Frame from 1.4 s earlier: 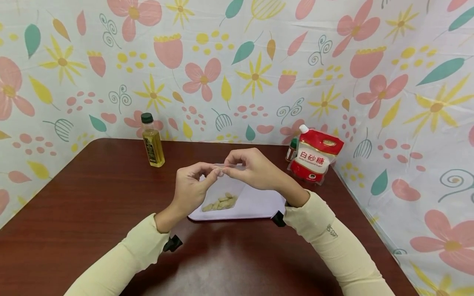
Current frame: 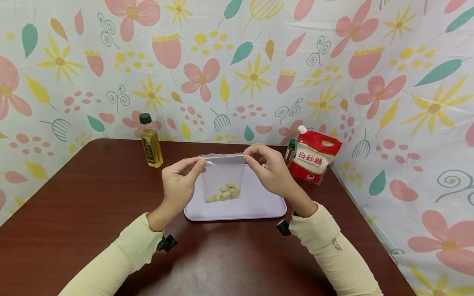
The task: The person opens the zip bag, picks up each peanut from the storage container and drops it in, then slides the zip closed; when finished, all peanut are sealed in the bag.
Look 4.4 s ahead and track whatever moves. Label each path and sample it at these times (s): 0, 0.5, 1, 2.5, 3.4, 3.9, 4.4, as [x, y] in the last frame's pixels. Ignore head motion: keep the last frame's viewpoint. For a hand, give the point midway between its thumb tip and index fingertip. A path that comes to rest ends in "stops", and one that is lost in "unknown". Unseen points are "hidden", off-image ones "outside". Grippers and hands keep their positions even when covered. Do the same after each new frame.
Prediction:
clear zip bag of peanuts: [224, 178] [225, 174] [222, 177] [162, 204] [161, 196] [165, 200] [165, 200]
left hand: [213, 160] [217, 160] [214, 162] [152, 188] [155, 176] [163, 170] [195, 169]
right hand: [251, 159] [253, 155] [249, 159] [191, 191] [188, 175] [196, 169] [204, 167]

